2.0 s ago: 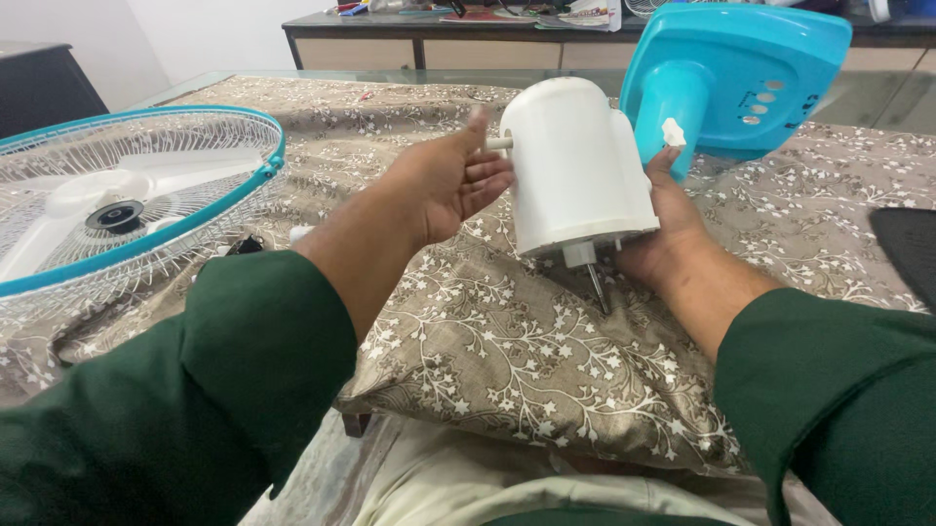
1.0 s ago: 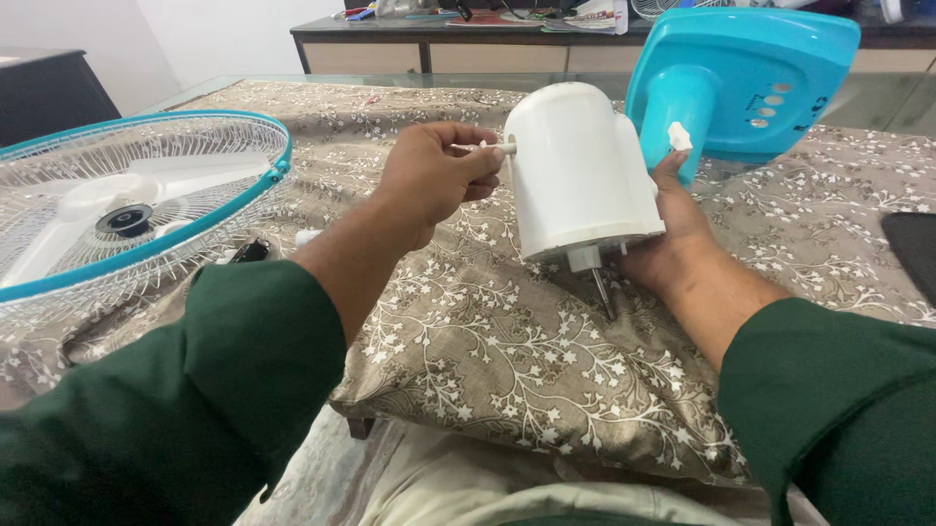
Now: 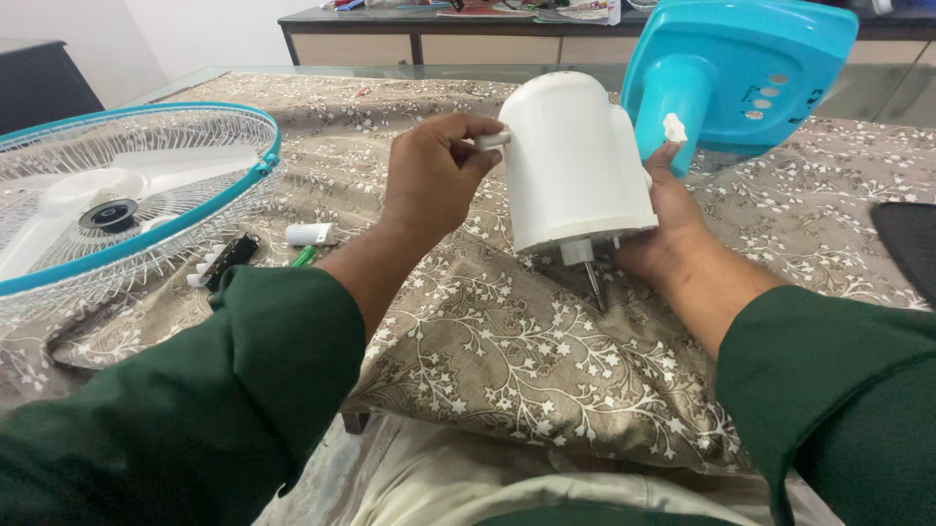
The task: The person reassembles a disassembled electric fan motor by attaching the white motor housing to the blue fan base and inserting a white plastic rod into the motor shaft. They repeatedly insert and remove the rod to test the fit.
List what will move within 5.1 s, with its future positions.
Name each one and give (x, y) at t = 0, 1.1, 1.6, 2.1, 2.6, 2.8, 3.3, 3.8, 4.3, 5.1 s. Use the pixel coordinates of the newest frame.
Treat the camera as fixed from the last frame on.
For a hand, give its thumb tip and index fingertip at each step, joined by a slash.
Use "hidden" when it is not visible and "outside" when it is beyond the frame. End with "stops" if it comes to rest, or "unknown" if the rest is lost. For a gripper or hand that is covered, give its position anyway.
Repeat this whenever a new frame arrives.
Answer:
white fan motor housing with blue base: (576, 159) (575, 161) (575, 161) (576, 159) (573, 161) (571, 162) (600, 134) (693, 96) (711, 93) (696, 98)
white plastic rod: (493, 140) (490, 143) (488, 144) (491, 143) (491, 144) (494, 147) (512, 90) outside outside (640, 3)
left hand: (498, 157)/(497, 129) (499, 149)/(469, 102) (490, 154)/(490, 129) (489, 157)/(488, 141) (475, 124)/(485, 154) (488, 144)/(487, 147) (524, 103)/(489, 61) outside (657, 17)/outside outside
right hand: (675, 137)/(591, 149) (674, 136)/(588, 148) (671, 136)/(585, 150) (676, 132)/(591, 147) (673, 138)/(589, 151) (670, 134)/(588, 148) (679, 110)/(608, 111) (702, 39)/(601, 35) (710, 50)/(625, 39) (701, 45)/(605, 31)

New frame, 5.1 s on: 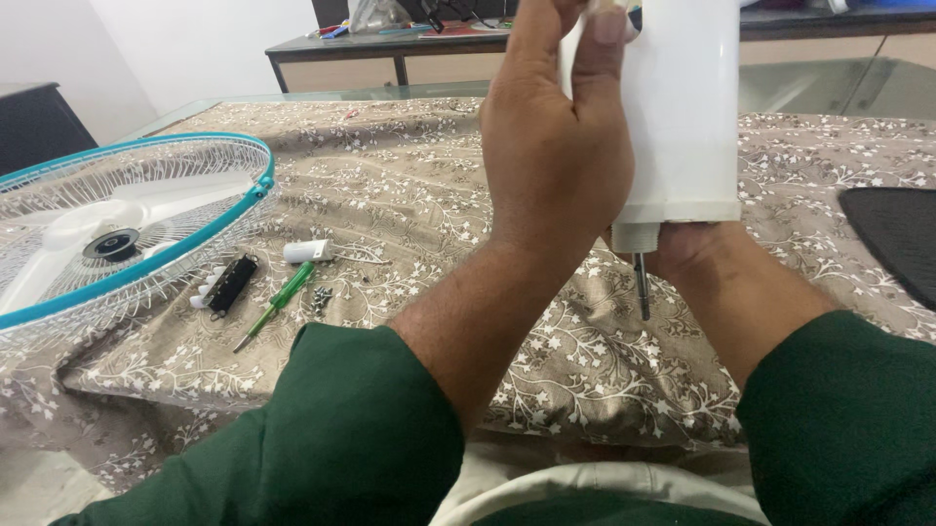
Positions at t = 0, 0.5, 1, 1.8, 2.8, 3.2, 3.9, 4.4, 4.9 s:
white fan motor housing with blue base: (670, 99) (671, 97) (668, 103) (656, 111) (655, 116) (661, 116) (652, 124) (649, 127) (564, 160)
white plastic rod: (614, 15) (614, 10) (605, 16) (592, 25) (591, 41) (580, 41) (574, 44) (588, 52) (476, 145)
left hand: (611, 12)/(602, 6) (604, 13)/outside (608, 5)/(567, 7) (581, 29)/(584, 8) (564, 52)/(583, 5) (604, 30)/(592, 42) (609, 43)/(564, 47) (561, 64)/(578, 43) (450, 141)/(452, 136)
right hand: (671, 51)/(583, 40) (671, 51)/(581, 36) (663, 63)/(576, 42) (660, 34)/(572, 11) (663, 42)/(574, 24) (654, 55)/(567, 35) (646, 67)/(567, 64) (659, 122)/(604, 130) (665, 148)/(591, 148)

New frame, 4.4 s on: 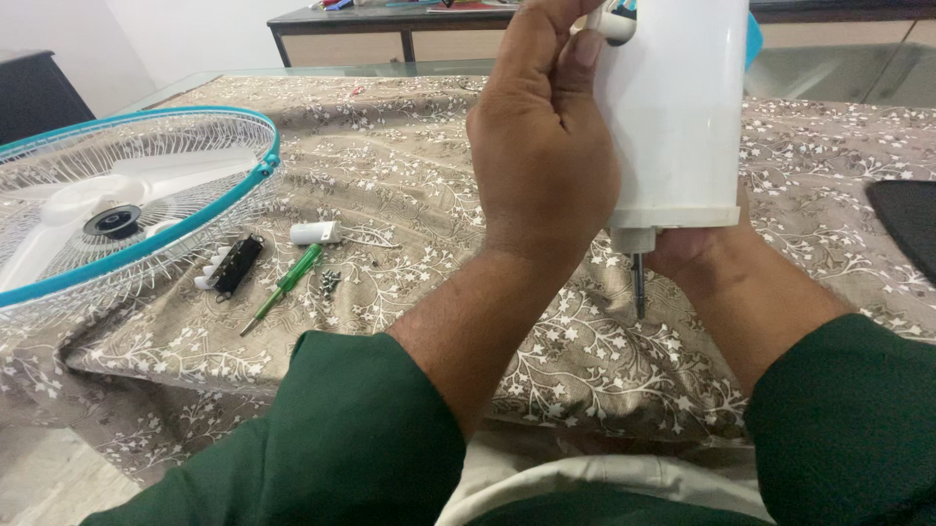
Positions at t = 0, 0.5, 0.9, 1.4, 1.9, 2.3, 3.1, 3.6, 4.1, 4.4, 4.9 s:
white fan motor housing with blue base: (668, 108) (577, 144) (565, 162) stops
white plastic rod: (610, 25) (486, 126) (482, 147) stops
left hand: (581, 38)/(599, 15) (459, 121)/(461, 116) (468, 140)/(473, 153) (476, 149)/(472, 124) (467, 135)/(471, 137) (475, 151)/(462, 116) (480, 153)/(470, 123) (468, 132)/(473, 144) (477, 152)/(476, 133) (458, 116)/(467, 147) (475, 147)/(467, 119)
right hand: (680, 103)/(621, 111) (684, 131)/(605, 131) (672, 142)/(599, 153) (672, 141)/(595, 152) (673, 144)/(591, 151) (672, 148)/(600, 162) (670, 149)/(599, 158) (669, 148)/(594, 156) stops

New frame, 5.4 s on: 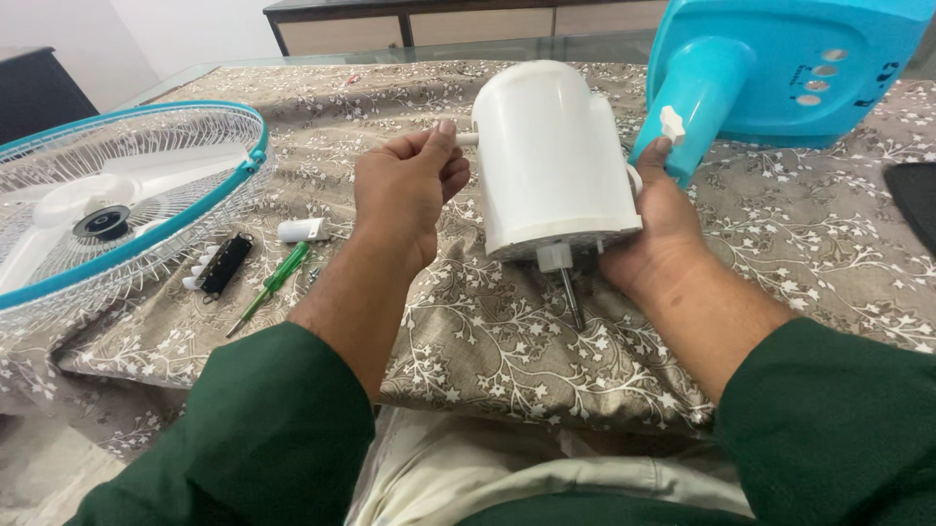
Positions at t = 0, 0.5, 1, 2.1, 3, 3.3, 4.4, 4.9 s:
white fan motor housing with blue base: (551, 153) (553, 152) (552, 152) (543, 156) (537, 163) stops
white plastic rod: (465, 139) (466, 138) (461, 140) hidden (447, 143) (451, 146) (449, 157) (449, 156)
left hand: (448, 124)/(456, 137) (463, 142)/(463, 119) (360, 61)/(426, 78) (455, 34)/(524, 84) (453, 20)/(537, 101) (457, 16)/(540, 104) (446, 154)/(445, 175) (431, 140)/(446, 168)
right hand: (662, 140)/(585, 149) (664, 136)/(585, 144) (658, 137)/(585, 148) (641, 129)/(573, 146) (603, 151)/(569, 158) (607, 153)/(568, 157) (610, 159)/(581, 160) (614, 156)/(583, 159)

